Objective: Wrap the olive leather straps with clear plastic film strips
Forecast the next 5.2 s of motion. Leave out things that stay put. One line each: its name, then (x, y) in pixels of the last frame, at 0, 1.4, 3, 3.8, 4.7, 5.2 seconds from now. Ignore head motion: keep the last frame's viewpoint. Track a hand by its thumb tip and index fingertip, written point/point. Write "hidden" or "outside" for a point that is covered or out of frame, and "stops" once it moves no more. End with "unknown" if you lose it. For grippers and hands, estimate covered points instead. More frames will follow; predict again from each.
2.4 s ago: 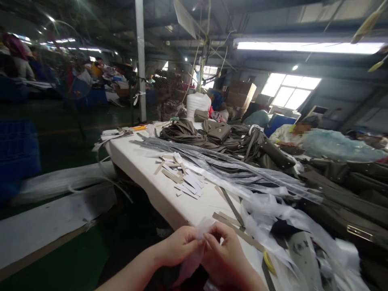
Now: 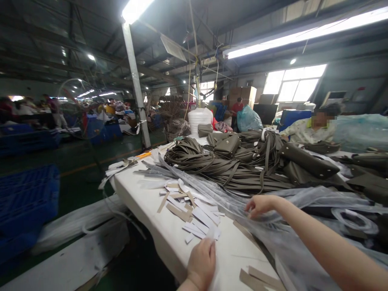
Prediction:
clear plastic film sleeve: (212, 237) (222, 249) (174, 272) outside outside outside
pair of olive leather straps: (247, 221) (240, 216) (296, 213) outside outside outside
left hand: (211, 243)/(214, 251) (222, 245)/(230, 256) (175, 213)/(177, 210) outside outside outside
right hand: (250, 209)/(247, 205) (261, 233)/(263, 228) outside outside outside outside

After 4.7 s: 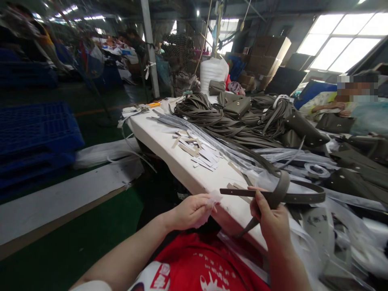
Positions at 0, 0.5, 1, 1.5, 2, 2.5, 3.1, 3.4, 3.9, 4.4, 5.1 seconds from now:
clear plastic film sleeve: (211, 202) (217, 209) (216, 201) (211, 216) (207, 223) (206, 217) (207, 220) (208, 222) (215, 206) (217, 212) (214, 213)
pair of olive leather straps: (276, 194) (249, 188) (246, 183) (264, 201) (266, 207) (260, 195) (265, 196) (264, 195) (256, 185) (250, 185) (254, 189)
left hand: (212, 205)/(218, 216) (218, 209)/(220, 224) (218, 203)/(223, 214) (221, 216)/(220, 223) (221, 218)/(222, 225) (221, 205)/(221, 211) (222, 218)/(219, 222) (224, 214)/(216, 224) (220, 199)/(217, 213) (221, 208)/(228, 209) (217, 207)/(221, 204)
right hand: (257, 192)/(249, 189) (223, 200)/(219, 203) (226, 192)/(223, 202) (361, 180)/(323, 191) (352, 177)/(324, 189) (253, 193)/(246, 192) (253, 196)/(243, 194) (245, 195)/(236, 192) (240, 190)/(239, 200) (227, 201)/(225, 198) (221, 203)/(221, 199)

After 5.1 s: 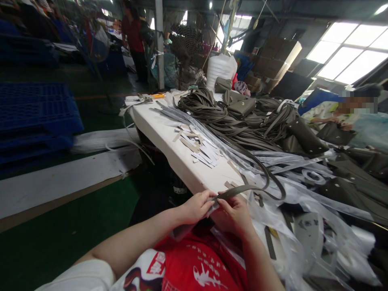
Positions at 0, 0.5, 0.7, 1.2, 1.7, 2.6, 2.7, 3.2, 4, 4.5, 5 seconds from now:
clear plastic film sleeve: (211, 209) (215, 207) (199, 219) (200, 219) (219, 206) (217, 198) (220, 197) (216, 197) (224, 198) (228, 194) (239, 185)
pair of olive leather straps: (252, 188) (253, 192) (254, 191) (254, 192) (254, 189) (253, 183) (253, 181) (250, 181) (251, 181) (252, 181) (261, 167)
left hand: (214, 202)/(218, 200) (217, 199)/(220, 197) (218, 195)/(218, 208) (219, 202)/(218, 214) (221, 198)/(215, 213) (220, 189)/(215, 205) (223, 188)/(219, 205) (218, 189)/(212, 202) (226, 188)/(221, 205) (230, 185)/(222, 201) (246, 166)/(240, 184)
right hand: (219, 199)/(218, 195) (232, 192)/(227, 196) (233, 190)/(229, 199) (234, 191)/(230, 200) (229, 192)/(215, 193) (276, 160)/(267, 170) (267, 162)/(257, 170) (271, 162)/(261, 171) (268, 160)/(259, 169) (272, 161)/(263, 173) (272, 145)/(258, 150)

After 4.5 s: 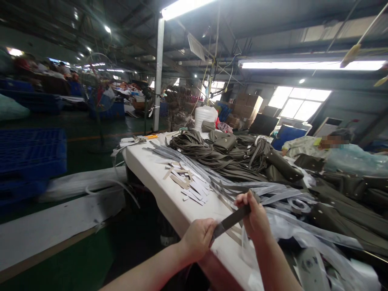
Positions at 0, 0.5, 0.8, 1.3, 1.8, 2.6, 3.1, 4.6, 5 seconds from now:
clear plastic film sleeve: (216, 233) (224, 220) (229, 226) (217, 227) (219, 229) (247, 199) (257, 208) (232, 215) (208, 204)
pair of olive leather straps: (236, 215) (239, 199) (254, 199) (247, 189) (243, 197) (265, 179) (267, 194) (232, 215) (208, 204)
left hand: (218, 221)/(212, 243) (228, 200)/(226, 219) (230, 213)/(232, 233) (246, 185)/(246, 207) (251, 177)/(252, 197) (313, 136)/(291, 159) (326, 139)/(302, 159) (266, 135)/(257, 146) (196, 154)/(193, 161)
right hand: (248, 192)/(245, 206) (242, 179)/(235, 184) (270, 160)/(262, 165) (250, 168)/(238, 171) (258, 163)/(239, 174) (344, 81)/(330, 110) (323, 118)/(294, 144) (261, 164)/(238, 179) (208, 242)/(213, 263)

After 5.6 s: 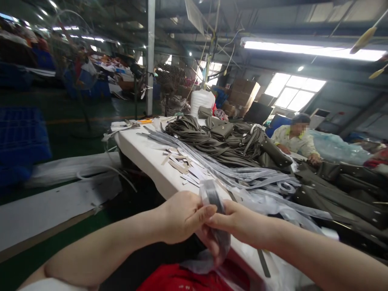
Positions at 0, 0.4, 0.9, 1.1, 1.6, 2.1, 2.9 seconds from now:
clear plastic film sleeve: (213, 209) (201, 194) (229, 176) (242, 151) (227, 165) hidden hidden
pair of olive leather straps: (213, 204) (201, 194) (229, 176) (242, 151) (227, 165) hidden hidden
left hand: (219, 206)/(211, 230) (174, 147)/(186, 155) (128, 106)/(138, 115) (146, 86)/(155, 98) (201, 171)/(196, 163) (213, 200)/(208, 187) (213, 201)/(207, 191)
right hand: (199, 219)/(205, 238) (216, 259)/(221, 273) unknown

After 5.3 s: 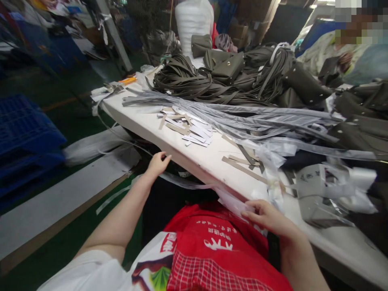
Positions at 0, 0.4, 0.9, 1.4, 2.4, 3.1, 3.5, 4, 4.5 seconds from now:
clear plastic film sleeve: (203, 187) (230, 208) (226, 189) (231, 197) (227, 190) (231, 194) (232, 197) (228, 186) (225, 184)
left hand: (173, 157)/(171, 156) (236, 218)/(225, 223) (219, 179)/(226, 184) (234, 194)/(234, 207) (232, 188)/(231, 199) (233, 196)/(235, 206) (231, 202)/(227, 212) (227, 193)/(229, 204) (220, 185)/(225, 197)
right hand: (241, 214)/(249, 221) (232, 212)/(234, 215) (240, 188)/(238, 193) (239, 187)/(240, 191) (274, 191)/(280, 186) (236, 192)/(233, 193) (233, 190)/(240, 197) (236, 182)/(235, 183) (227, 188)/(233, 196)

